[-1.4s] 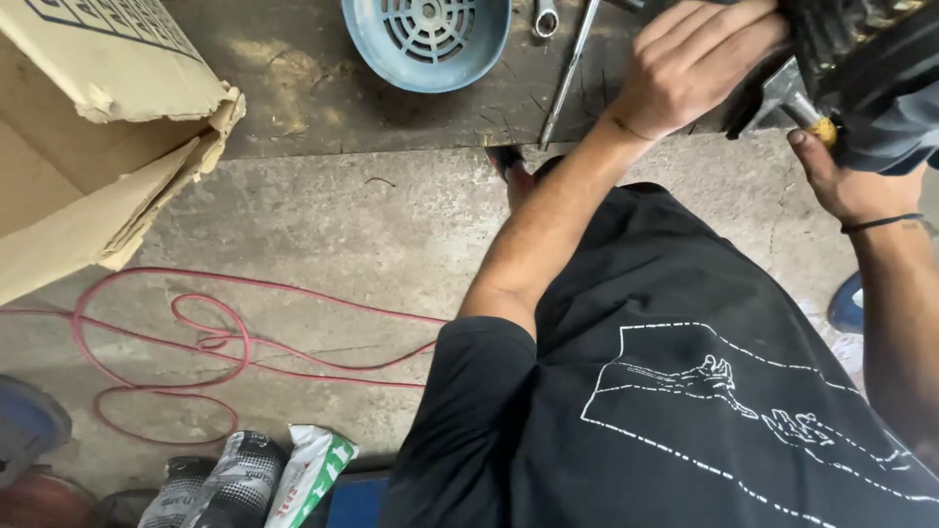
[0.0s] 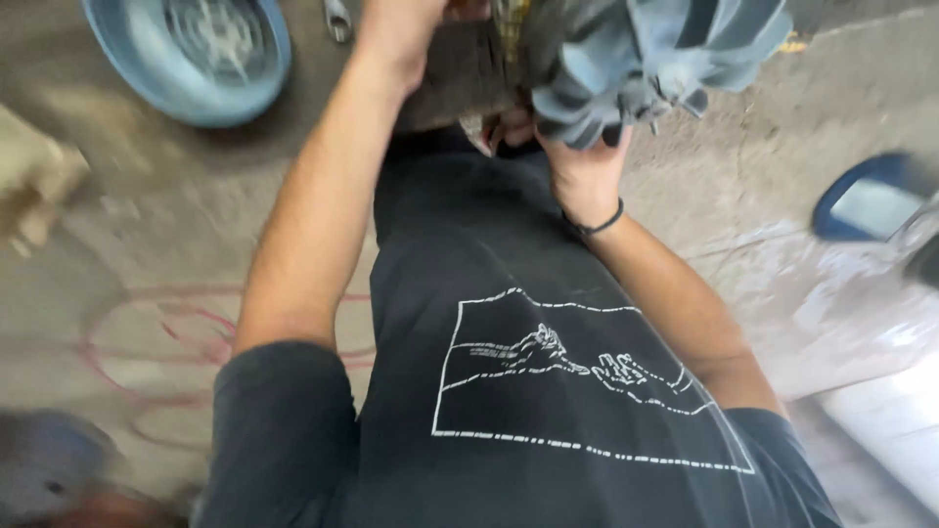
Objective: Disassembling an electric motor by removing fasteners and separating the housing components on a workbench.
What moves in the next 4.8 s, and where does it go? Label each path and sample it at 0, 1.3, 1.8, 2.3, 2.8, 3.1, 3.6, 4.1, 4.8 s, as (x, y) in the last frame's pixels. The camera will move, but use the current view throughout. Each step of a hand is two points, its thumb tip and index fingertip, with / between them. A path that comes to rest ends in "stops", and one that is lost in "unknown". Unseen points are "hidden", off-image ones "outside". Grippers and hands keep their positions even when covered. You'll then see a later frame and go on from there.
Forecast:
electric motor with steel pump housing: (631, 51) (631, 51) (631, 51) (631, 51) (631, 51) (631, 51) (631, 51) outside outside
right hand: (535, 118)/(578, 98) (543, 194)/(551, 191) (573, 197)/(582, 203) (564, 173)/(557, 185) (360, 123)/(365, 115) (371, 143)/(379, 120) (672, 92)/(674, 76) outside outside

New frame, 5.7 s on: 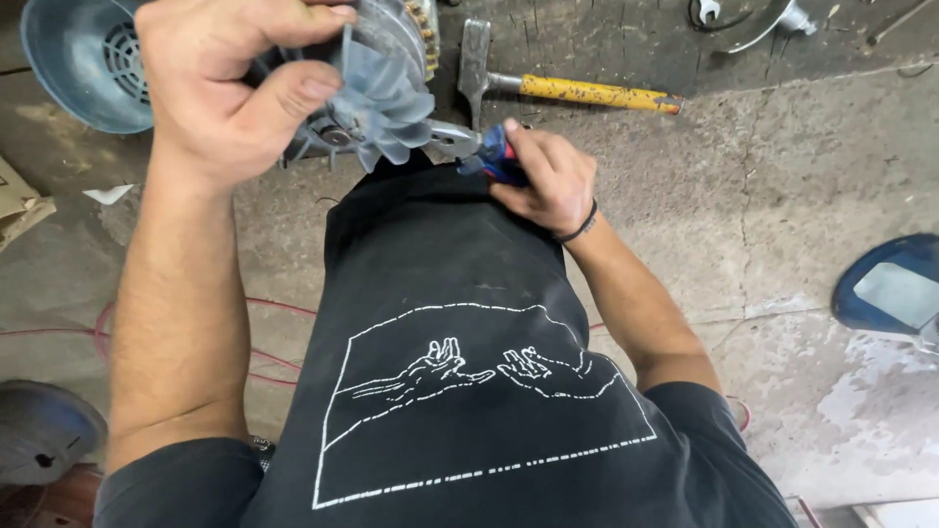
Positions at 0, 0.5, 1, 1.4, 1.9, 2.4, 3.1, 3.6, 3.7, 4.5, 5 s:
electric motor with steel pump housing: (352, 59) (350, 71) (353, 58) (342, 4) outside outside outside (418, 6) outside (439, 0) (442, 5)
red and blue handled pliers: (487, 150) (492, 146) (580, 92) outside hidden hidden hidden (636, 0) stops
left hand: (330, 69)/(339, 18) (316, 43)/(306, 62) (314, 58)/(322, 20) (387, 116)/outside (396, 103)/(264, 20) (244, 76)/outside (171, 13)/outside (238, 48)/outside (250, 32)/outside (372, 66)/(360, 16) (369, 61)/(364, 10)
right hand: (495, 173)/(514, 129) (499, 167)/(520, 126) (579, 118)/(606, 76) (639, 28)/outside outside outside outside outside outside (450, 81)/(440, 20) (480, 95)/(475, 51)

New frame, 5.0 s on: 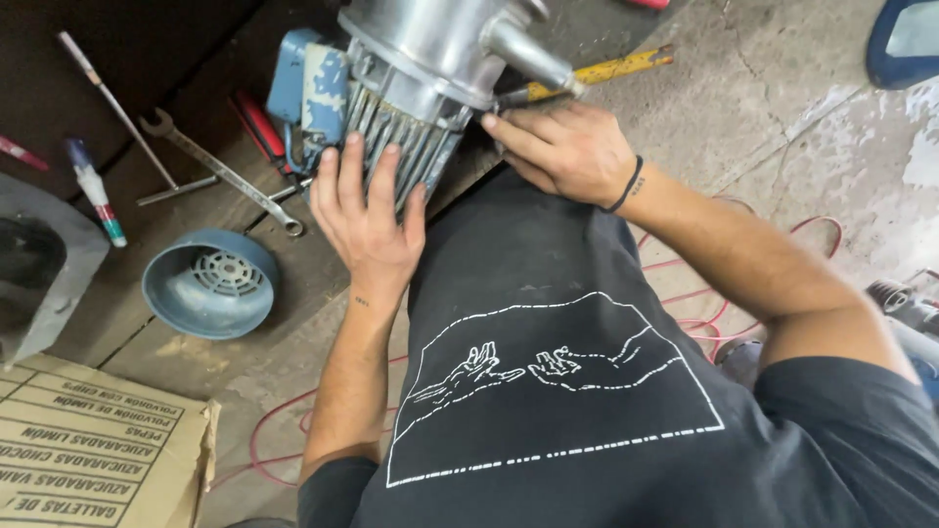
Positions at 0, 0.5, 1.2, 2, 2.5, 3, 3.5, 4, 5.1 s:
electric motor with steel pump housing: (418, 81) (424, 75) (410, 139) stops
small combination wrench: outside outside outside outside (507, 86) (461, 68) (514, 109) (540, 74) (496, 162)
left hand: (418, 184)/(393, 147) (428, 170)/(391, 137) (503, 196)/(492, 174) (513, 207)/(490, 170) (474, 204)/(422, 174) (481, 207)/(415, 179) (477, 209)/(417, 177) (472, 221)/(402, 199) (446, 247)/(386, 235)
right hand: (509, 148)/(490, 119) outside outside outside (510, 106)/(520, 97) (427, 120)/(434, 107) (532, 161)/(526, 154) (502, 125)/(503, 113) (491, 181)/(450, 182)

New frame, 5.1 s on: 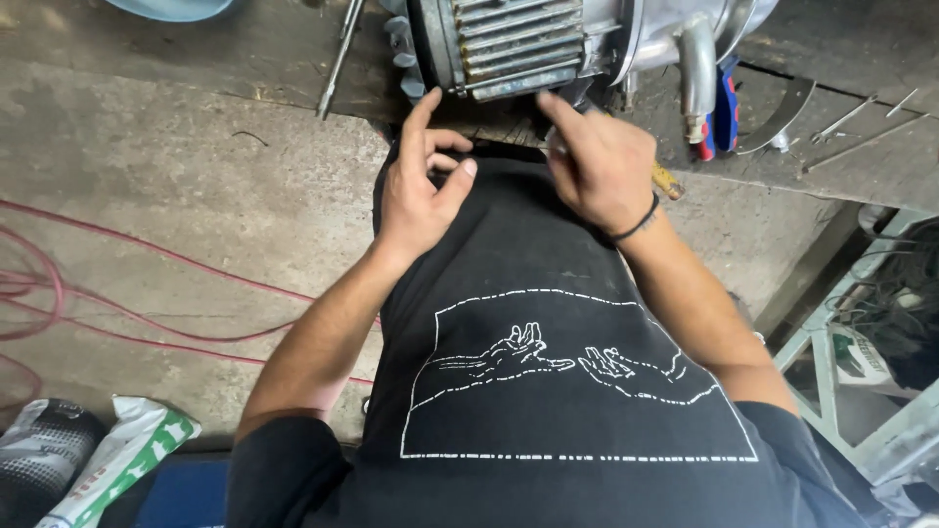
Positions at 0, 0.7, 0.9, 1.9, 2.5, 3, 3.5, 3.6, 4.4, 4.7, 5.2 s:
small combination wrench: (558, 142) (506, 114) (511, 113) (581, 176) (618, 136) (580, 84) (584, 119) (585, 126) (591, 175) (603, 178) (644, 171)
left hand: (469, 163)/(432, 95) (469, 167)/(444, 98) (462, 168)/(445, 98) (436, 87)/(444, 93) (449, 97)/(450, 86) (442, 87)/(441, 90) (456, 91)/(452, 86) (454, 90)/(449, 88) (489, 108)/(512, 87) (524, 118)/(532, 74) (536, 131)/(531, 95)
right hand: (567, 145)/(545, 108) (527, 84)/(538, 101) (520, 82)/(538, 96) (561, 159)/(565, 156) (593, 129)/(588, 111) (583, 95)/(597, 47) (625, 69)/(626, 74) (626, 55)/(632, 72) (574, 178)/(585, 167) (594, 180)/(595, 170) (630, 176)/(626, 166)

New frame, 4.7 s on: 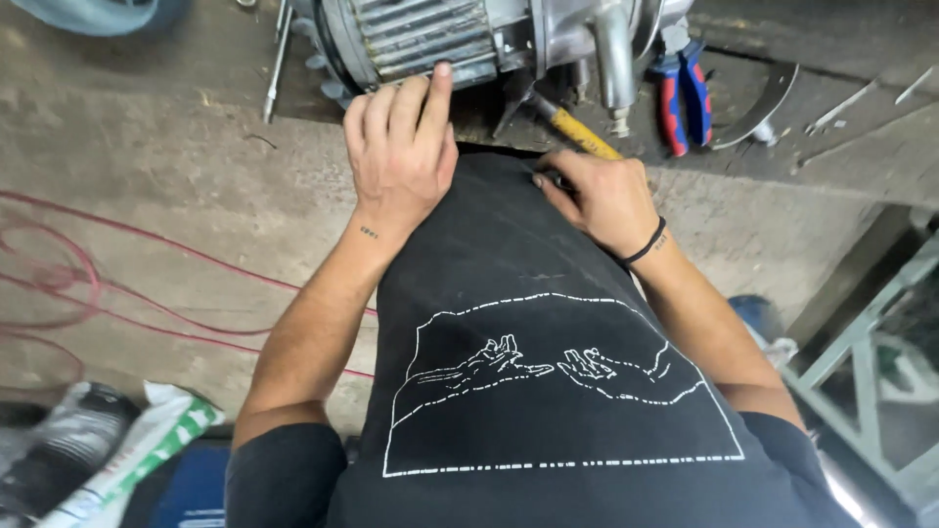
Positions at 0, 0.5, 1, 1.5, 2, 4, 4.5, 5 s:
small combination wrench: (555, 177) (598, 171) (552, 148) (521, 131) (529, 113) (367, 153) (359, 146) (330, 196)
left hand: (442, 117)/(445, 71) (467, 131)/(455, 93) (459, 122)/(463, 77) (446, 85)/(522, 29) (462, 83)/(541, 15) unknown
right hand: (541, 180)/(544, 169) (579, 174)/(577, 164) (525, 145)/(518, 107) (501, 87)/(504, 92) (517, 64)/(514, 98) (371, 101)/(366, 115) (371, 108)/(366, 114) (319, 173)/(332, 169)

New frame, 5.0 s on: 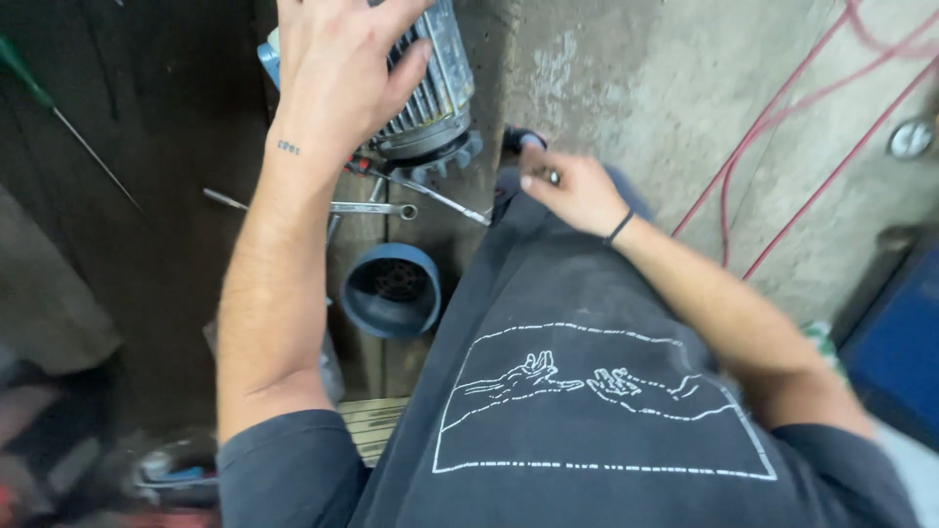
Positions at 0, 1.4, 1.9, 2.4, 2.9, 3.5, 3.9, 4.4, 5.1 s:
red and blue handled pliers: hidden outside outside (553, 120) (507, 104) (534, 113) (505, 123) (537, 113) (527, 125)
left hand: (423, 42)/outside (600, 56)/(587, 40) (571, 106)/(561, 83) (565, 148)/(564, 105) (548, 162)/(482, 84) (550, 184)/(506, 107) (545, 182)/(486, 112) (551, 185)/(507, 117) (539, 197)/(503, 139)
right hand: (528, 183)/(528, 170) outside outside (593, 161)/(594, 129) (546, 122)/(565, 77) (586, 135)/(564, 99) (542, 149)/(568, 102) (594, 140)/(580, 99) (589, 149)/(597, 106)

